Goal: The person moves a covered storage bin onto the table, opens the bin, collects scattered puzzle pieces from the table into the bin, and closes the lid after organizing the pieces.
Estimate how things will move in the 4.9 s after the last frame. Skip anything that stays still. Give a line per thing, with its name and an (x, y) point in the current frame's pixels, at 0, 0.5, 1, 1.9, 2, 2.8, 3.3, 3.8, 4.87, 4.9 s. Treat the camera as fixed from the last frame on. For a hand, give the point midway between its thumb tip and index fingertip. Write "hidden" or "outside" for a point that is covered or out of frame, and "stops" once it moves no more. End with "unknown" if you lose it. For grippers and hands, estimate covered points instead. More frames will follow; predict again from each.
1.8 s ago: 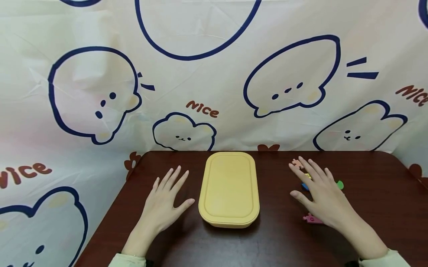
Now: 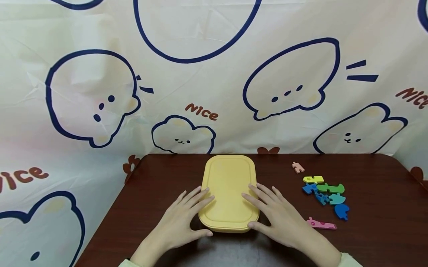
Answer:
left hand: (209, 215) (212, 217) (215, 219) (214, 217) (214, 217) (212, 211) (207, 202) (203, 194) (198, 188) (198, 188)
right hand: (239, 209) (235, 216) (234, 219) (235, 220) (235, 220) (236, 215) (240, 203) (245, 193) (251, 184) (251, 184)

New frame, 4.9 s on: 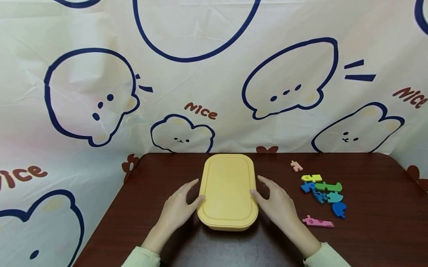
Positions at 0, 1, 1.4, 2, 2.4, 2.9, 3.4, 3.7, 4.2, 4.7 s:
yellow plastic bin lid: (228, 190) (228, 190) (229, 190) (228, 188) (230, 186) (227, 185) (215, 184) (207, 184) (192, 186) (182, 189)
left hand: (197, 187) (201, 189) (200, 190) (200, 187) (202, 187) (198, 187) (185, 187) (177, 187) (161, 188) (151, 188)
right hand: (250, 183) (247, 188) (248, 187) (248, 187) (250, 185) (248, 182) (237, 182) (229, 182) (214, 184) (204, 187)

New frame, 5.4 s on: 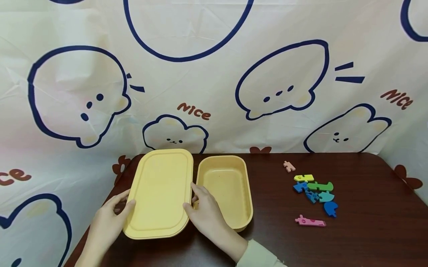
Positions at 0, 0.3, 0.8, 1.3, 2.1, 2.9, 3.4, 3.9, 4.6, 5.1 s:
yellow plastic bin lid: (160, 193) (152, 194) (146, 195) (144, 200) (146, 207) (150, 209) stops
left hand: (128, 193) (120, 193) (114, 195) (112, 198) (119, 205) (122, 213) (124, 214) (120, 211) (127, 200) (137, 197)
right hand: (183, 193) (177, 195) (171, 200) (166, 205) (166, 214) (170, 214) (170, 213) (167, 213) (155, 215) (156, 210)

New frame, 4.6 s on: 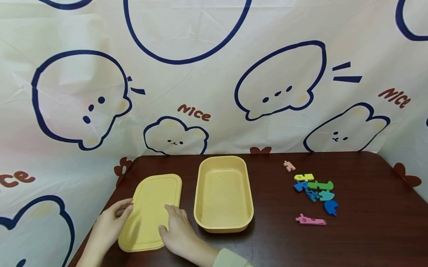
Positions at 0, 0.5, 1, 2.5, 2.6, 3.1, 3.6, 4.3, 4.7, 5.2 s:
left hand: (129, 201) (139, 198) (153, 197) (191, 196) (192, 196) (195, 194) stops
right hand: (157, 215) (158, 210) (169, 205) (213, 196) (216, 196) (226, 196) (235, 197) (254, 193) (267, 198) (287, 203)

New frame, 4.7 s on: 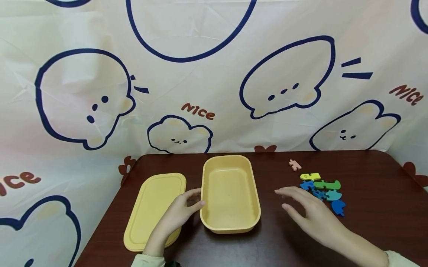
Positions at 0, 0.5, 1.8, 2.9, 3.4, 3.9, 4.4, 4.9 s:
long pink puzzle piece: (320, 223) (320, 223) (320, 223) (318, 225) (315, 222) (306, 218) (294, 213) (282, 208)
right hand: (273, 199) (293, 204) (310, 220) (310, 223) (310, 221) (303, 217) (291, 212) (280, 208)

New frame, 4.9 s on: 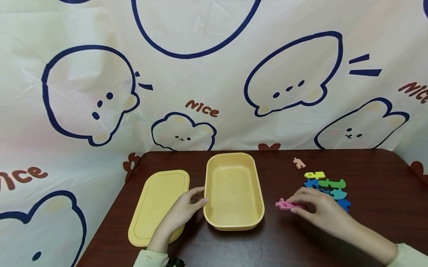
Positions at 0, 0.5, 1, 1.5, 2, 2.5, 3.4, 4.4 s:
long pink puzzle piece: (291, 205) (279, 203) (265, 200) (253, 200) (243, 202) (237, 205) (232, 208) (243, 218)
right hand: (284, 207) (272, 203) (258, 202) (245, 202) (236, 204) (230, 206) stops

